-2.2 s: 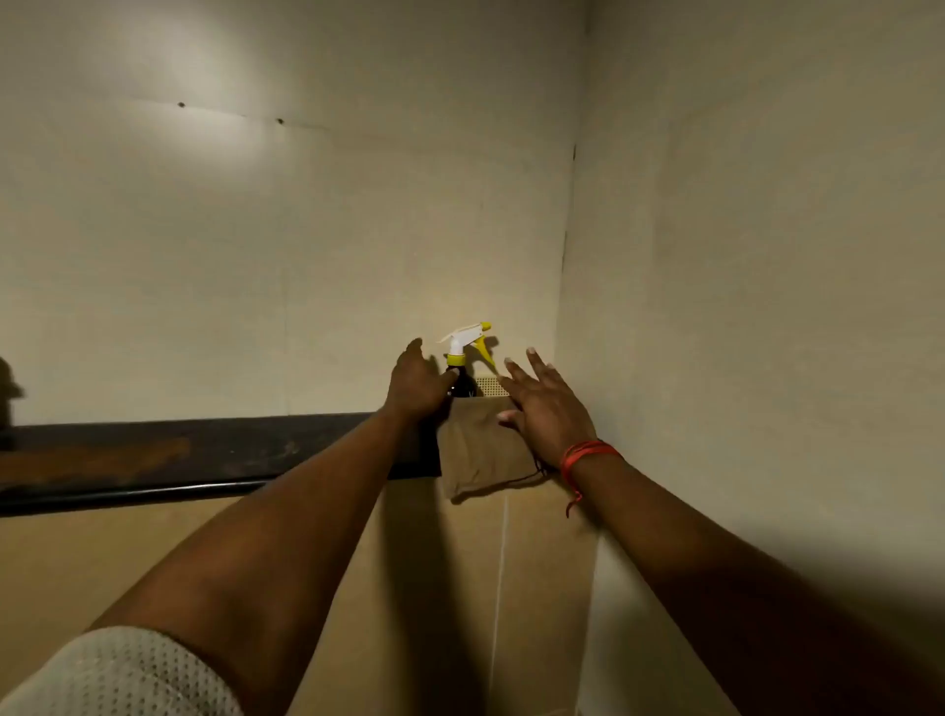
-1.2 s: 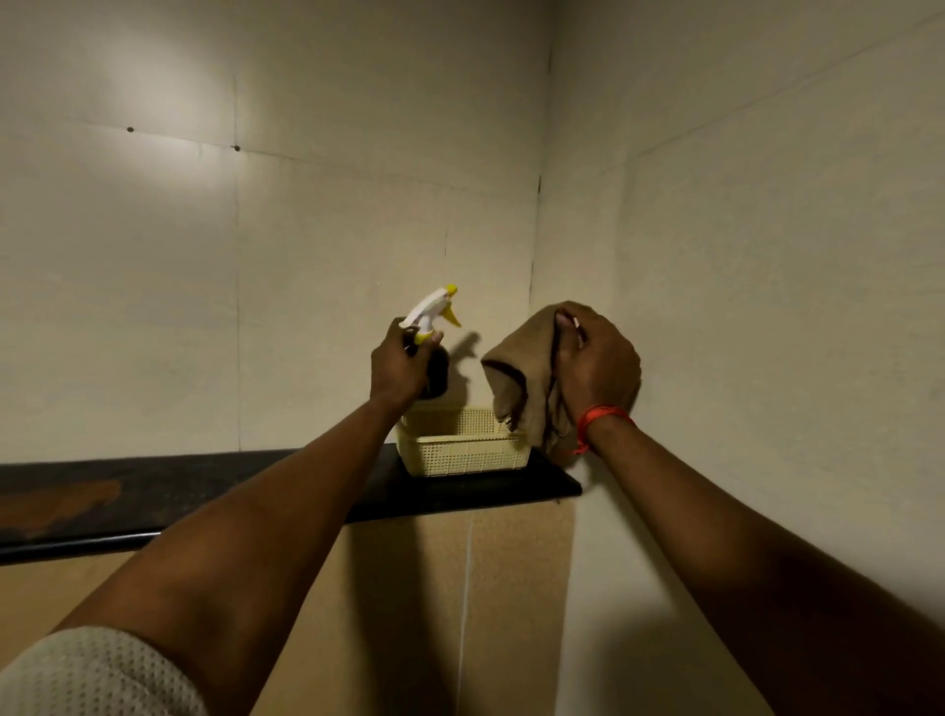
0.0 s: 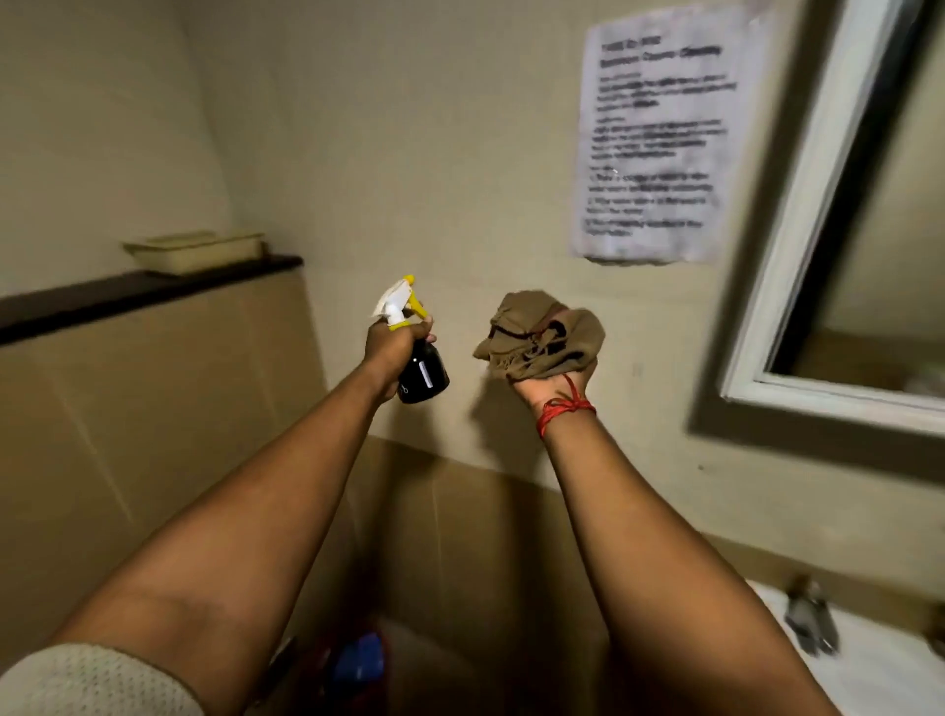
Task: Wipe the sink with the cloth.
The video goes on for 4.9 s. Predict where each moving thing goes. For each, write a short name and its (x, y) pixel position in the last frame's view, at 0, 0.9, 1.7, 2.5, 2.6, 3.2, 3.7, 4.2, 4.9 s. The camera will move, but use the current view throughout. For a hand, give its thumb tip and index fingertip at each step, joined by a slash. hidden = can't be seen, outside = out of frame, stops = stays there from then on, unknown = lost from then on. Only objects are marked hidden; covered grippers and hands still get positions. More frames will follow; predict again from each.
dark spray bottle with white and yellow trigger: (413, 345) (690, 668) (624, 633) (591, 630) (592, 632) (573, 642) (560, 683) (541, 677) outside
brown cloth: (540, 337) (876, 682) (776, 615) (771, 617) (746, 611) (773, 634) (698, 626) (672, 629) outside
left hand: (431, 328)/(423, 316) (707, 658)/(716, 648) (647, 607)/(648, 606) (596, 634)/(622, 616) (596, 636)/(625, 616) (582, 645)/(600, 632) (567, 681)/(575, 679) (555, 686)/(558, 681) outside
right hand: (576, 338)/(536, 314) (900, 666)/(851, 674) (738, 617)/(755, 582) (747, 606)/(773, 592) (722, 593)/(751, 585) (749, 634)/(783, 622) (720, 610)/(699, 594) (635, 616)/(695, 614) outside

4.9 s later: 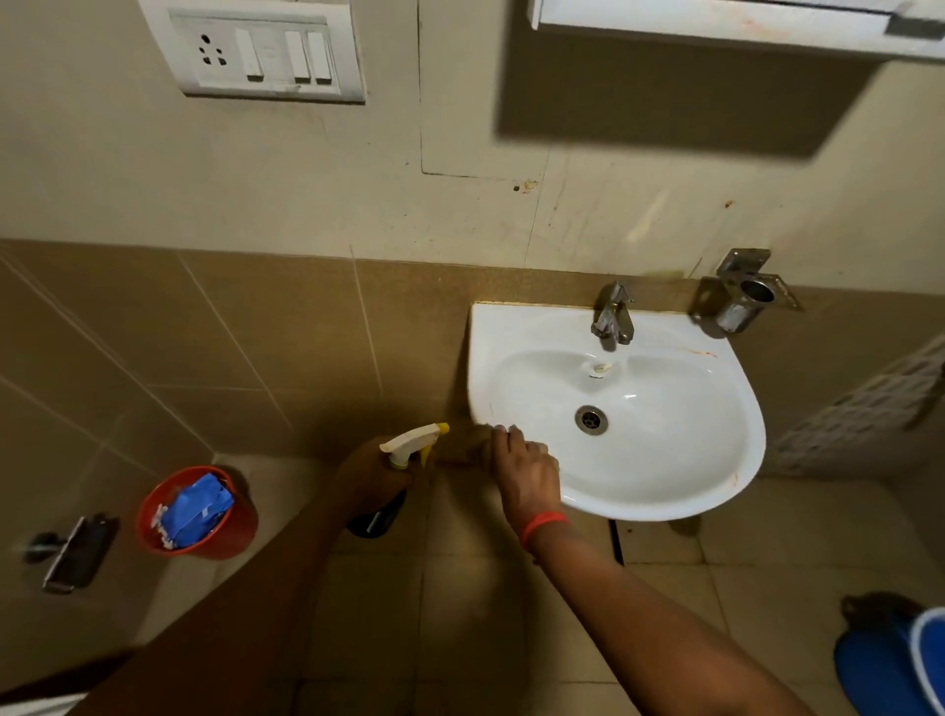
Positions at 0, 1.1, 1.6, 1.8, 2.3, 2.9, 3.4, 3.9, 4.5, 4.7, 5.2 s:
dark spray bottle with white and yellow trigger: (393, 481) (384, 394) (391, 401) (410, 408) (469, 430) (467, 422) (454, 396) (427, 416) (459, 404) (498, 416) (640, 426)
brown cloth: (487, 447) (483, 325) (457, 421) (509, 441) (730, 526) (587, 500) (549, 497) (516, 458) (515, 453) (577, 504) (645, 502)
left hand: (406, 479)/(417, 470) (398, 390)/(408, 377) (405, 399)/(417, 386) unknown
right hand: (523, 480)/(513, 473) (442, 339)/(458, 318) (462, 468)/(475, 459) unknown

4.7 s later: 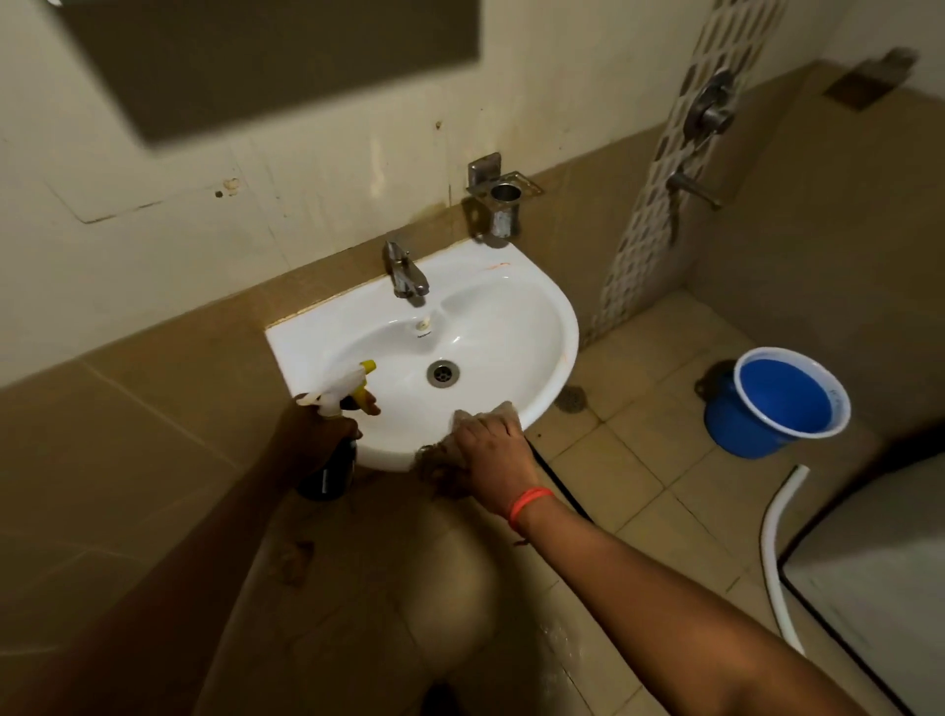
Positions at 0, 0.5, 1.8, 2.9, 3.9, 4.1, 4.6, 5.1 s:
dark spray bottle with white and yellow trigger: (332, 433) (462, 365) (467, 342) (441, 362) (420, 347) (418, 356) (419, 342) (396, 372)
brown cloth: (458, 459) (508, 421) (536, 290) (535, 405) (479, 261) (440, 283) (506, 281) (479, 278)
left hand: (349, 434)/(365, 399) (473, 373)/(512, 360) (480, 343)/(490, 326) (453, 352)/(470, 342) (423, 343)/(426, 332) (422, 355)/(424, 349) (422, 339)/(429, 314) (404, 366)/(406, 343)
right hand: (450, 463)/(461, 431) (478, 412)/(531, 423) (544, 285)/(556, 268) (521, 398)/(557, 402) (452, 277)/(452, 250) (415, 314)/(411, 284) (496, 302)/(484, 261) (488, 298)/(463, 273)

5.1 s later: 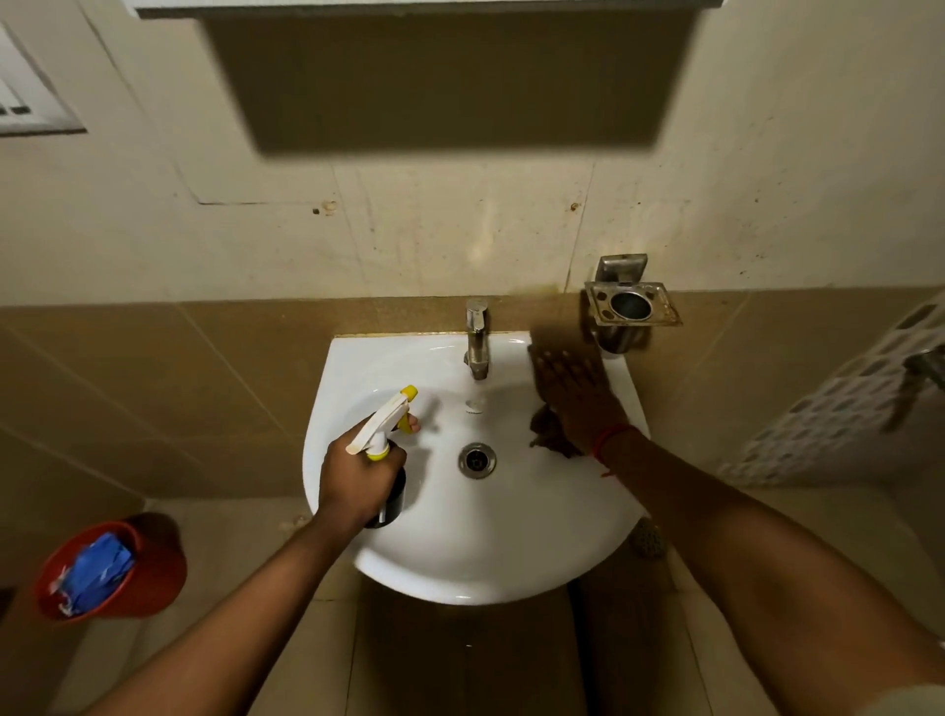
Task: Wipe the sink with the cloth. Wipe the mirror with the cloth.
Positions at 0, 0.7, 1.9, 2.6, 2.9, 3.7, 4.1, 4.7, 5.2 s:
dark spray bottle with white and yellow trigger: (381, 461) (307, 469) (79, 277) hidden hidden hidden outside outside outside
brown cloth: (563, 381) (373, 503) (613, 388) hidden hidden hidden outside outside hidden
left hand: (392, 458)/(412, 432) (318, 466)/(339, 440) (109, 269)/(137, 220) unknown
right hand: (563, 407)/(548, 367) (391, 495)/(402, 494) (595, 364)/(609, 427) unknown

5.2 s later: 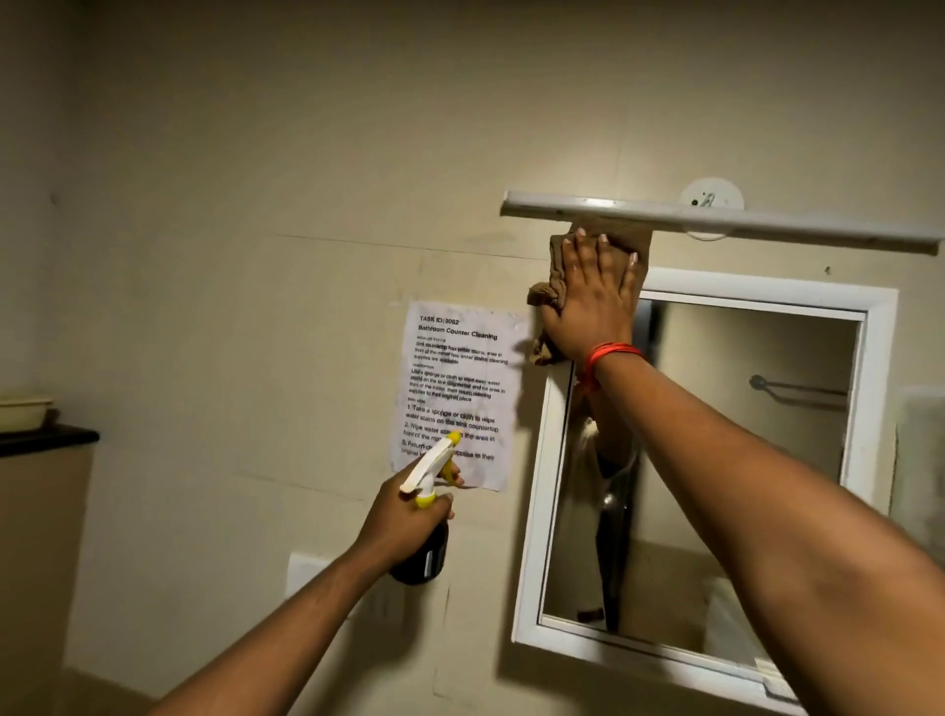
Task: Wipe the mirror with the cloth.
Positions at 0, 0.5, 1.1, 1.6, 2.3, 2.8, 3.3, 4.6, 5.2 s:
dark spray bottle with white and yellow trigger: (424, 514) (426, 552) (459, 687) (460, 633) (487, 620) (594, 665) (706, 662) (721, 522) (706, 566)
brown cloth: (591, 278) (571, 484) (544, 675) (646, 660) (567, 644) outside (870, 589) (890, 311) (862, 427)
left hand: (438, 502)/(454, 480) (444, 546)/(458, 522) (478, 691)/(514, 673) (486, 644)/(526, 606) (513, 639)/(543, 603) (633, 684)/(654, 650) (729, 673)/(748, 637) (743, 528)/(761, 511) (728, 569)/(731, 537)
right hand: (547, 307)/(572, 248) (516, 517)/(554, 463) (515, 655)/(533, 676) (688, 661)/(669, 669) (589, 637)/(566, 637) (858, 712)/(786, 687) (878, 580)/(870, 566) (866, 283)/(891, 259) (854, 434)/(893, 400)

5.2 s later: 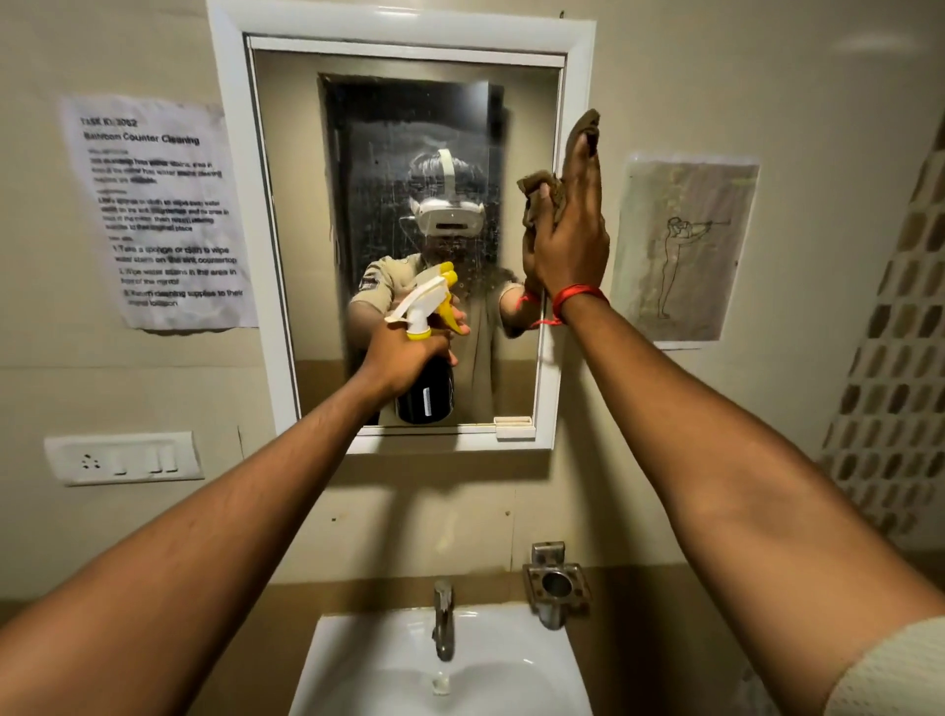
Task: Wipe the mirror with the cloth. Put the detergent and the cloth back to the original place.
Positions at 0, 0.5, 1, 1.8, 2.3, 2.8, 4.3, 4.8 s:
dark spray bottle with white and yellow trigger: (422, 351) (411, 392) (357, 376) (385, 390) (344, 312) (166, 258) outside outside
brown cloth: (558, 192) (532, 460) (403, 453) (612, 409) (565, 167) (442, 39) outside outside
left hand: (439, 349)/(447, 321) (429, 395)/(440, 367) (380, 378)/(388, 356) (406, 388)/(419, 365) (365, 309)/(380, 294) (189, 246)/(195, 211) outside outside
right hand: (548, 199)/(585, 158) (544, 437)/(545, 432) (433, 439)/(425, 449) (587, 396)/(606, 395) (556, 155)/(601, 114) (343, 18)/outside outside outside

